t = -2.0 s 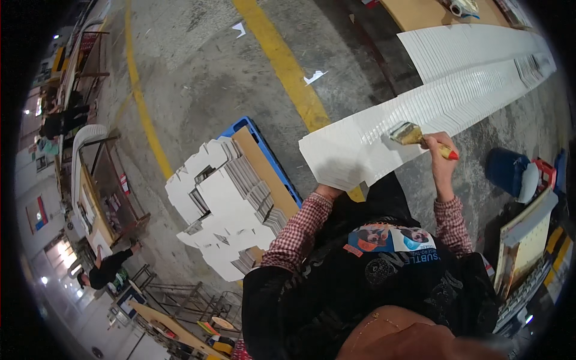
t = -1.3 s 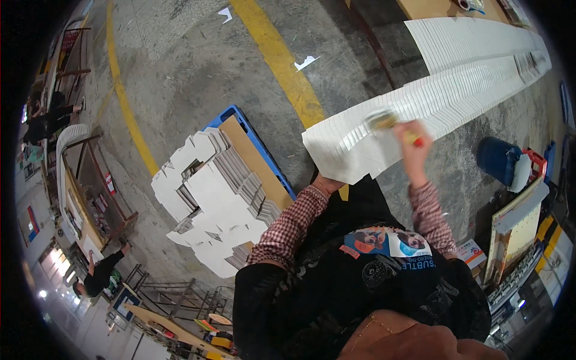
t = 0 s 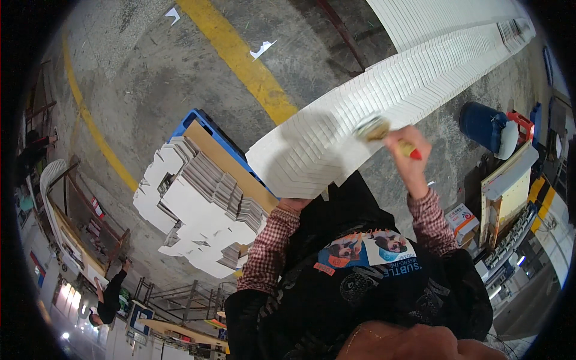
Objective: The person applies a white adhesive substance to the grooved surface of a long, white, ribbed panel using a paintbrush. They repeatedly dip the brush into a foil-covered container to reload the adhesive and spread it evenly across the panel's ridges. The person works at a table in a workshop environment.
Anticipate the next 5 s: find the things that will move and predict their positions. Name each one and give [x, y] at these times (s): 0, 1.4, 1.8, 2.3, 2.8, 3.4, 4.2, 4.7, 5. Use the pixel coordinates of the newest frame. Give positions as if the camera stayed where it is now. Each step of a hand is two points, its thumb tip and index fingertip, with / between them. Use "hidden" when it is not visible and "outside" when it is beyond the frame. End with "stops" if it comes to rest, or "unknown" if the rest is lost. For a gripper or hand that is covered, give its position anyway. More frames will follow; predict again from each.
paintbrush with red-tipped yellow handle: [385, 136] [386, 106] [372, 116] [329, 144] [290, 186] [304, 175] [330, 163] [363, 145] [335, 176]
long ribbed row of overlapping white cardboard blanks: [396, 94] [397, 91] [397, 90] [394, 94] [384, 98] [387, 98] [386, 98] [381, 101] [375, 101]
left hand: [283, 163]/[305, 150] [278, 157]/[299, 143] [285, 153]/[304, 141] [291, 159]/[303, 147] [286, 165]/[303, 155] [294, 154]/[318, 150] [295, 157]/[318, 153] [291, 161]/[317, 157] [302, 175]/[317, 157]
right hand: [389, 136]/[395, 135] [390, 113]/[395, 110] [375, 124]/[379, 123] [334, 149]/[338, 145] [296, 197]/[304, 182] [304, 198]/[312, 184] [348, 167]/[347, 165] [369, 146]/[371, 146] [343, 177]/[348, 176]

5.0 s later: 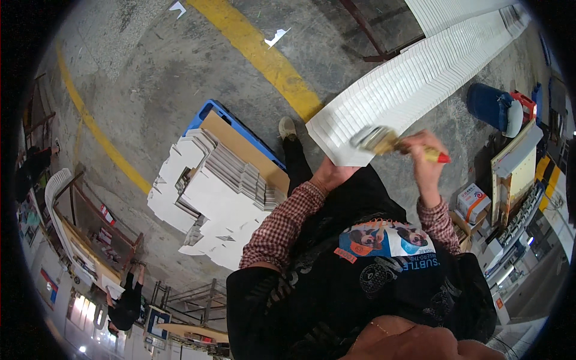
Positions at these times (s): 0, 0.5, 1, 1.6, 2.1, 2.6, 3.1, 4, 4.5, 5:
paintbrush with red-tipped yellow handle: [396, 144] [425, 104] [398, 106] [362, 168] [366, 177] [364, 158] [406, 133] [342, 162] [380, 142] [396, 145]
long ribbed row of overlapping white cardboard blanks: [419, 79] [415, 79] [417, 78] [410, 84] [409, 83] [413, 81] [425, 82] [424, 83] [427, 80] [438, 79]
left hand: [356, 148]/[365, 132] [366, 168]/[370, 147] [340, 141]/[361, 139] [345, 153]/[363, 146] [341, 151]/[362, 150] [345, 144]/[365, 141] [339, 138]/[357, 130] [343, 144]/[356, 136] [328, 127]/[356, 125] [326, 125]/[351, 126]
right hand: [405, 144]/[407, 144] [435, 104]/[432, 107] [399, 110]/[401, 111] [364, 179]/[373, 170] [378, 183]/[382, 170] [371, 166]/[376, 157] [433, 142]/[421, 141] [350, 167]/[352, 166] [395, 144]/[391, 147] [413, 150]/[407, 153]

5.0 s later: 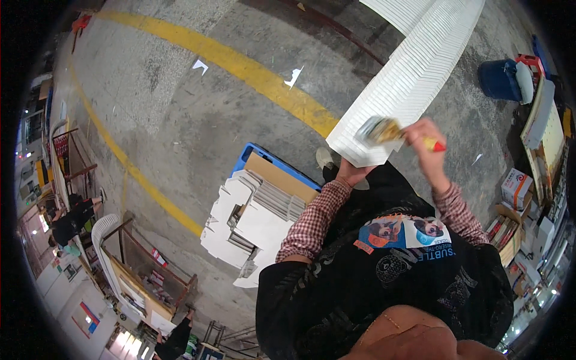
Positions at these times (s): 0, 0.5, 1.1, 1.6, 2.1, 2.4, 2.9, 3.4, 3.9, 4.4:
paintbrush with red-tipped yellow handle: [397, 134] [395, 99] [379, 126] [411, 106] [387, 125] [388, 138] [382, 157] [437, 129] [413, 66] outside
long ribbed row of overlapping white cardboard blanks: [419, 67] [412, 69] [409, 75] [408, 73] [419, 68] [413, 67] [404, 66] [445, 27] stops
left hand: [346, 141]/[368, 137] [345, 140]/[366, 137] [348, 143]/[366, 138] [357, 145]/[370, 140] [370, 151]/[377, 134] [353, 141]/[371, 138] [344, 143]/[358, 139] [300, 149]/[319, 151] [240, 124]/[243, 131] [250, 25]/[263, 33]
right hand: [411, 133]/[409, 138] [398, 98]/[401, 100] [385, 122]/[387, 127] [412, 101]/[417, 107] [389, 121]/[394, 126] [394, 135]/[395, 140] [388, 152]/[390, 156] [447, 124]/[443, 133] [436, 73]/[428, 76] outside

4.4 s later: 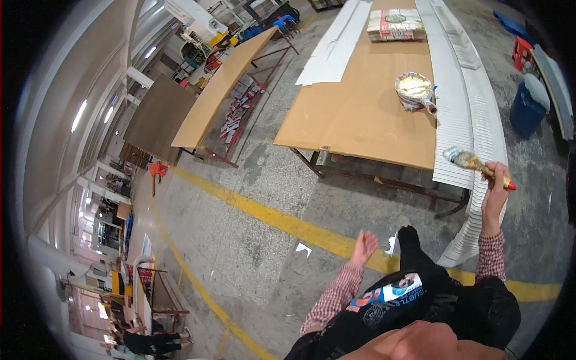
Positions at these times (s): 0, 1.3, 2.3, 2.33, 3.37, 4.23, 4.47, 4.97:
paintbrush with red-tipped yellow handle: [479, 166] hidden [193, 265] [190, 265] [154, 317] [150, 345] [152, 349] outside
foil-covered glue pan with handle: [415, 91] [350, 140] [235, 344] [229, 343] [169, 355] outside outside outside
left hand: [360, 230]/[370, 232] [369, 169]/[367, 171] [259, 332]/[262, 332] [255, 333]/[258, 333] [181, 349]/[183, 350] outside outside outside
right hand: [499, 166]/[492, 167] [406, 61]/[402, 67] [187, 252]/[188, 256] [184, 252]/[186, 256] [148, 309]/[150, 311] [146, 340]/[147, 342] [148, 345]/[149, 347] outside

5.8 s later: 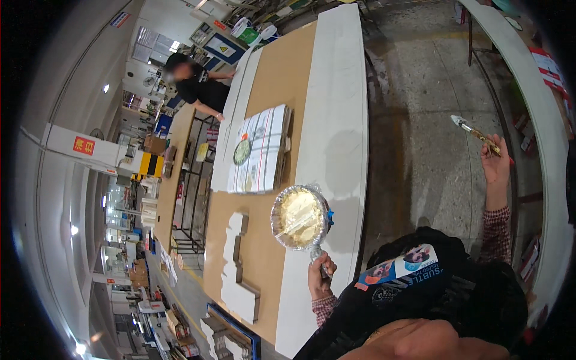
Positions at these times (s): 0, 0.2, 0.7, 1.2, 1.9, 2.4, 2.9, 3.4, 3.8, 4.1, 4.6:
paintbrush with red-tipped yellow handle: [480, 136] [465, 84] [413, 26] [370, 0] [319, 13] [317, 13] [316, 14] [316, 8] [362, 6] [360, 12] [359, 13]
foil-covered glue pan with handle: [301, 218] [308, 157] [324, 59] [325, 19] stops
left hand: [324, 254]/[325, 258] [332, 192]/[333, 197] [334, 76]/[335, 79] [333, 28]/[333, 30] [326, 29]/[329, 32] [360, 30]/[349, 30] [360, 32]/[348, 30] [356, 33]/[349, 31] [355, 33]/[349, 31] [351, 30]/[348, 29] [350, 29]/[348, 28]
right hand: [501, 139]/[494, 135] [485, 85]/[477, 81] [425, 16]/[418, 17] outside [315, 11]/[318, 11] [312, 12]/[316, 11] [308, 12]/[314, 12] [312, 5]/[315, 6] [364, 1]/[364, 4] [361, 8]/[362, 11] [360, 11]/[361, 12]

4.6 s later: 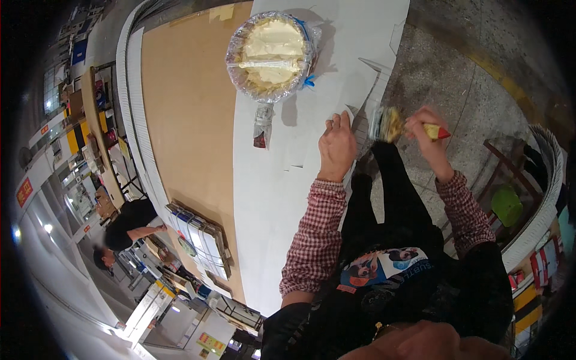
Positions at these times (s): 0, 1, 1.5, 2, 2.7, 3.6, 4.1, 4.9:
paintbrush with red-tipped yellow handle: [403, 128] [411, 114] [412, 96] [427, 75] [415, 93] [429, 143] [408, 153] [388, 162]
left hand: [346, 130]/[342, 112] [345, 134]/[341, 113] [348, 133]/[344, 112] [350, 134]/[345, 113] [351, 131]/[346, 110] [369, 144]/[340, 121] [340, 189]/[320, 170] [331, 190]/[320, 172]
right hand: [413, 122]/[410, 129] [420, 100]/[417, 105] [423, 88]/[419, 91] [435, 70]/[431, 75] [425, 92]/[421, 98] [444, 148]/[436, 148] [417, 155]/[413, 153] [390, 166]/[389, 167]

